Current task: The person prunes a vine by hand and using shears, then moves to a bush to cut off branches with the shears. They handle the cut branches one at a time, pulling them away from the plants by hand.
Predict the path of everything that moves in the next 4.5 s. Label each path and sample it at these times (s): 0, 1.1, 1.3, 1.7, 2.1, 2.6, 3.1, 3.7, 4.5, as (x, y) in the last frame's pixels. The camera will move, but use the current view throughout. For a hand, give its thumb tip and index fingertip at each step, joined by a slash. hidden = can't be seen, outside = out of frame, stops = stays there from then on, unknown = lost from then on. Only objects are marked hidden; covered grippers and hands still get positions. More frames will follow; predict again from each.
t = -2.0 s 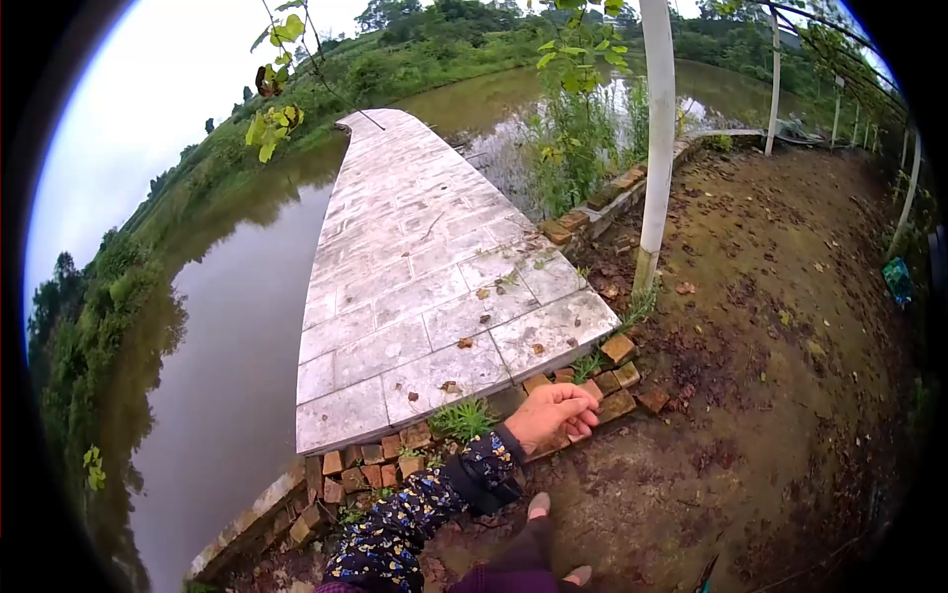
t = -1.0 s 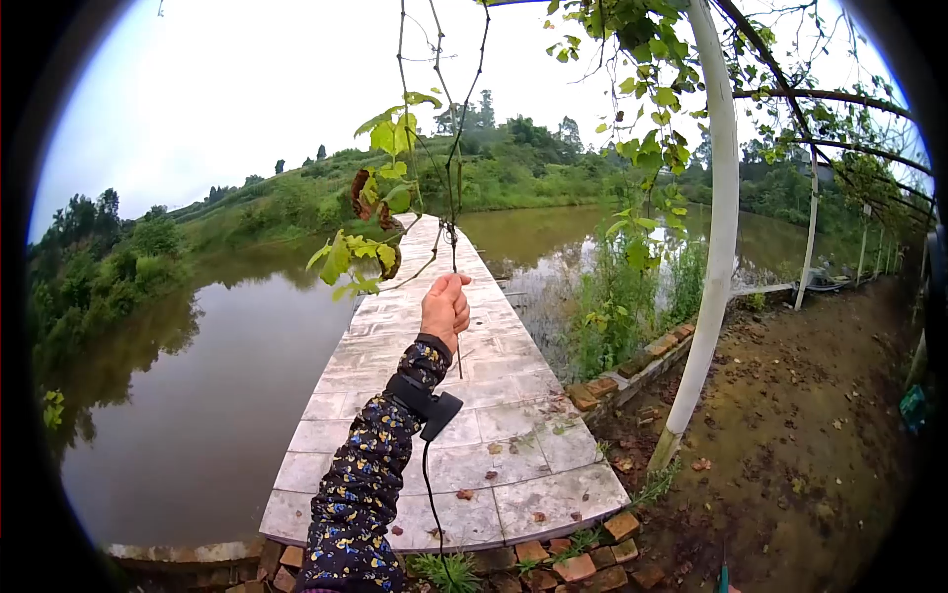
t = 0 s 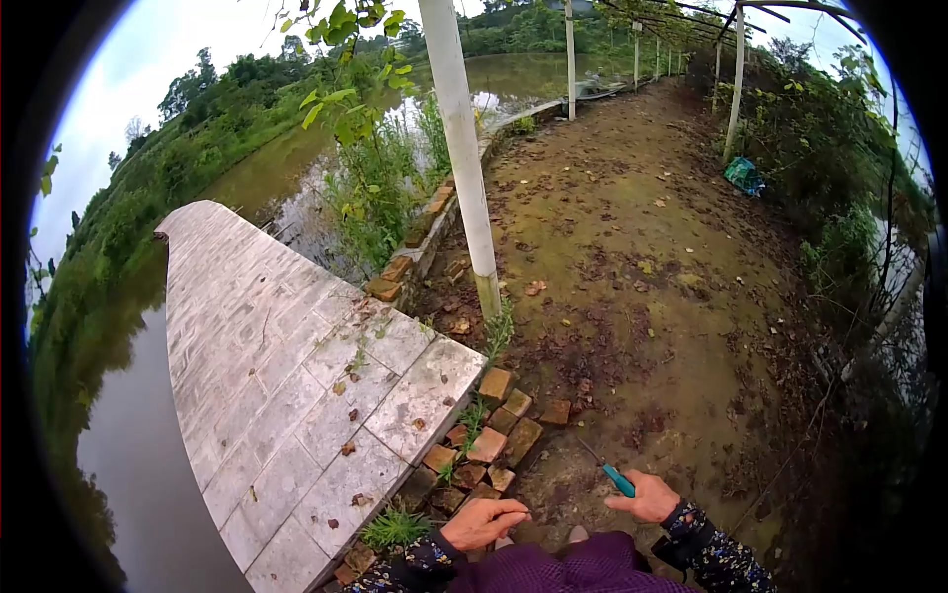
teal-handled pruning shears: (610, 471) (787, 452) (798, 427) (805, 383) (806, 372) (817, 363) (849, 367) (854, 350) (871, 371)
left hand: (522, 509)/(530, 511) (767, 397)/(773, 386) (784, 357)/(786, 355) (808, 303)/(810, 307) (799, 273)/(799, 277) (819, 271)/(819, 276) (875, 291)/(875, 295) (876, 294)/(876, 299) (896, 331)/(895, 331)
right hand: (607, 503)/(624, 484) (779, 460)/(773, 472) (791, 439)/(784, 453) (802, 392)/(796, 405) (803, 367)/(795, 377) (816, 353)/(808, 363) (848, 360)/(841, 366) (855, 346)/(849, 346) (871, 368)/(865, 366)

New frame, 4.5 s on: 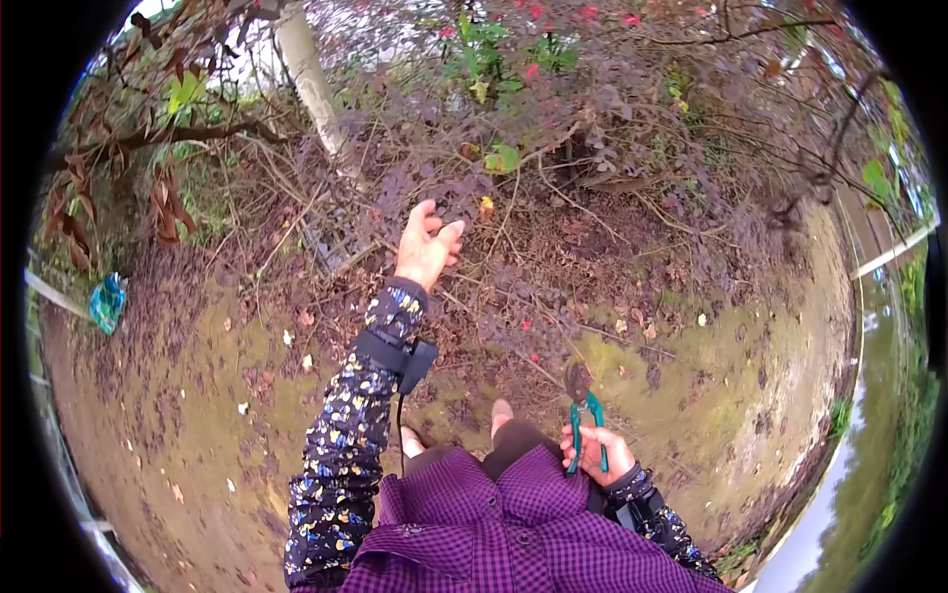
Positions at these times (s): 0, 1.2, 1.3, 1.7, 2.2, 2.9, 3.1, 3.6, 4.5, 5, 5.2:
teal-handled pruning shears: (585, 417) (587, 369) (588, 361) (580, 294) (562, 219) (576, 175) (567, 169) (573, 165) (562, 173) (589, 214) (575, 198)
thin bare curved branch: (579, 208) (579, 208) (579, 208) (579, 208) (579, 208) (574, 205) (568, 207) (566, 214) (531, 230) (536, 229) (543, 237)
left hand: (458, 221)/(435, 203) (451, 205)/(465, 223) (443, 201)/(465, 219) (469, 314)/(479, 315) (467, 334)/(476, 332) (598, 216)/(604, 219) (592, 226)/(599, 230) (582, 239)/(592, 245) (516, 261)/(516, 265) (525, 264)/(527, 266) (538, 268)/(538, 270)
right hand: (585, 425)/(565, 429) (586, 385)/(576, 391) (585, 379)/(578, 382) (579, 286)/(566, 302) (557, 230)/(554, 238) (583, 189)/(593, 178) (576, 183)/(585, 169) (584, 170)/(580, 163) (580, 170)/(583, 164) (599, 225)/(609, 217) (586, 211)/(594, 206)

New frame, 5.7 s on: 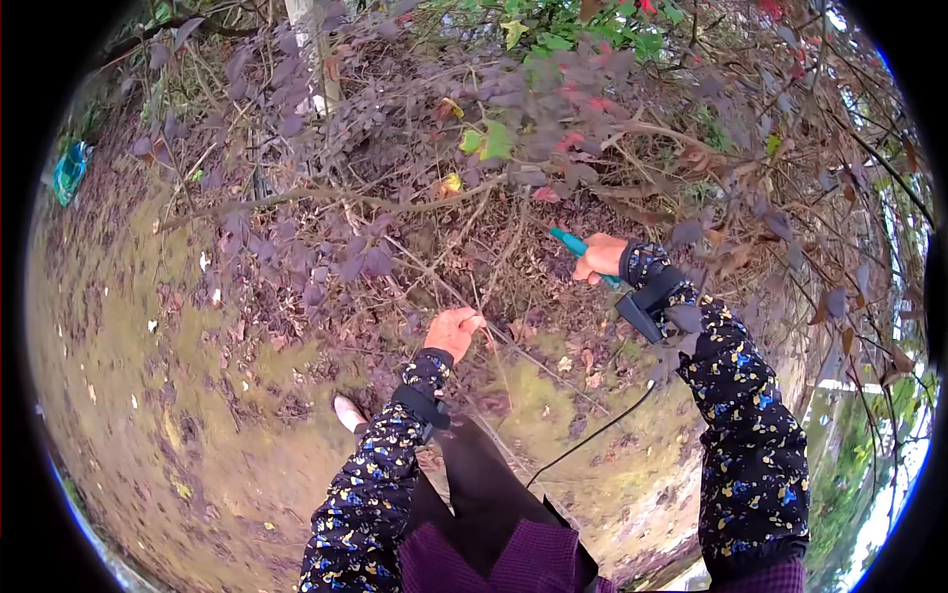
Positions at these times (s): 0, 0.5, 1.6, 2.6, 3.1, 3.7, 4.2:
teal-handled pruning shears: (570, 243) (569, 247) (561, 473) (546, 531) (585, 517) (575, 527) (576, 540)
thin bare curved branch: (504, 258) (511, 255) (541, 370) hidden hidden hidden hidden
left hand: (476, 315)/(479, 319) (479, 315)/(483, 322) (476, 424)/(491, 402) unknown
right hand: (576, 269)/(592, 273) (574, 269)/(588, 275) (551, 488)/(558, 501) (522, 562)/(518, 531) (561, 546)/(562, 513) (540, 576)/(542, 522) (544, 573)/(547, 548)

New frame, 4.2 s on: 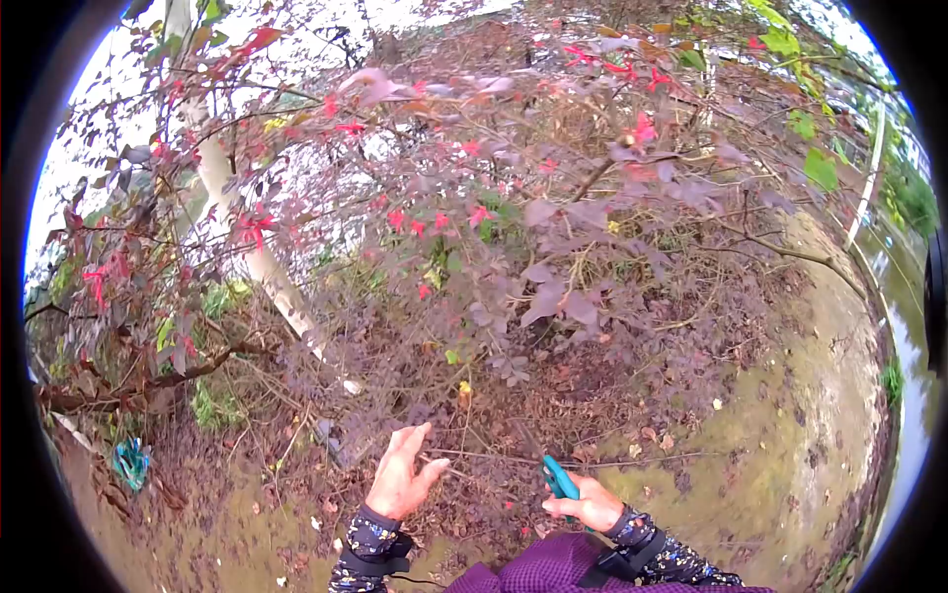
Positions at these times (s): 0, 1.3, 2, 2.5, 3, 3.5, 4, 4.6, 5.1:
teal-handled pruning shears: (555, 476) (570, 480) (670, 382) (664, 313) (664, 315) (676, 353) (676, 335) (653, 401) (578, 487)
purple-leaved branch with pink flowers: (592, 181) (564, 304) (479, 356) (456, 236) stops
small thin twig: hidden hidden hidden hidden (643, 290) (601, 321) (597, 332) (553, 349) (422, 518)
left hand: (442, 456)/(429, 425) (548, 401)/(580, 381) (399, 460)/(393, 456) (405, 418)/(340, 384) (626, 355)/(644, 311) (579, 336)/(581, 324) (572, 360)/(581, 339) (553, 372)/(566, 354) (422, 528)/(424, 523)
right hand: (546, 499)/(553, 494) (561, 504)/(565, 498) (656, 401)/(657, 390) (687, 323)/(688, 320) (675, 339)/(688, 317) (668, 365)/(664, 369) (669, 349)/(671, 351) (649, 414)/(641, 418) (572, 499)/(579, 505)

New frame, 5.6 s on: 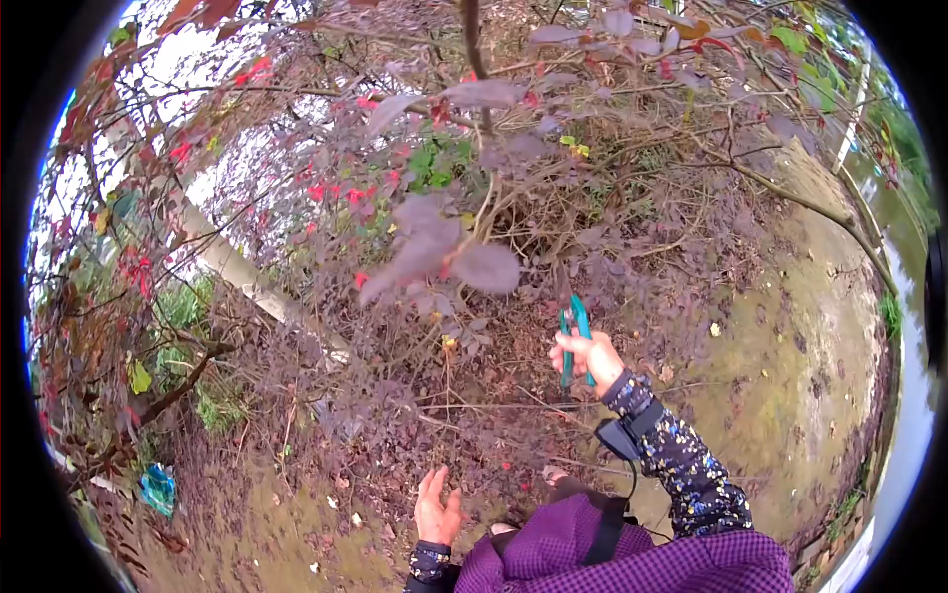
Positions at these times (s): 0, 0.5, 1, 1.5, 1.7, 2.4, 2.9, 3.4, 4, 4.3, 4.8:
teal-handled pruning shears: (572, 325) hidden hidden hidden (538, 230) (533, 233) (536, 224) (535, 225) (537, 235) (540, 229) (543, 218)
left hand: (454, 491)/(445, 468) (461, 517)/(454, 509) (466, 519)/(460, 514) (466, 519)/(465, 509) (463, 522)/(460, 514) stops
right hand: (561, 332)/(558, 341) (534, 215)/(530, 226) (531, 227)/(529, 238) (508, 252)/(518, 264) (516, 233)/(530, 241) (526, 207)/(522, 220) (519, 219)/(515, 224) (514, 216)/(518, 223) (519, 228)/(514, 237) (518, 221)/(518, 235) (531, 199)/(531, 208)

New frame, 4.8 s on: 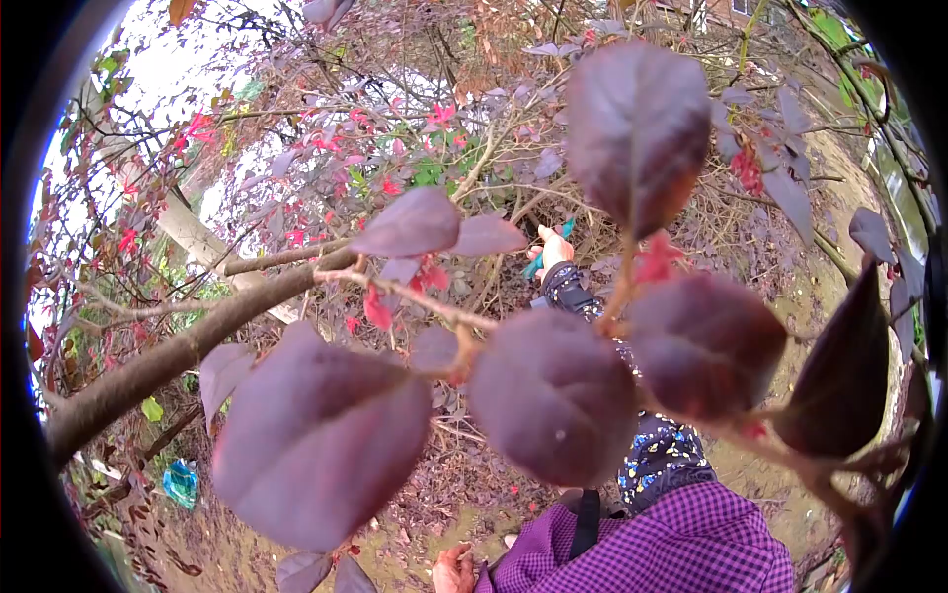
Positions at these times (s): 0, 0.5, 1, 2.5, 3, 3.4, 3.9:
teal-handled pruning shears: (557, 240) (568, 245) hidden (415, 428) (412, 431) (413, 428) (422, 426)
left hand: (466, 554)/(465, 547) (466, 555)/(466, 548) (459, 553)/(457, 544) (371, 382)/(370, 383) (374, 389)/(374, 388) (378, 392)/(376, 396) (367, 389)/(369, 385)
right hand: (542, 219)/(543, 228) (558, 229)/(552, 240) (495, 431)/(497, 442) (412, 429)/(409, 444) (410, 427)/(405, 444) (406, 424)/(408, 441) (423, 418)/(419, 436)

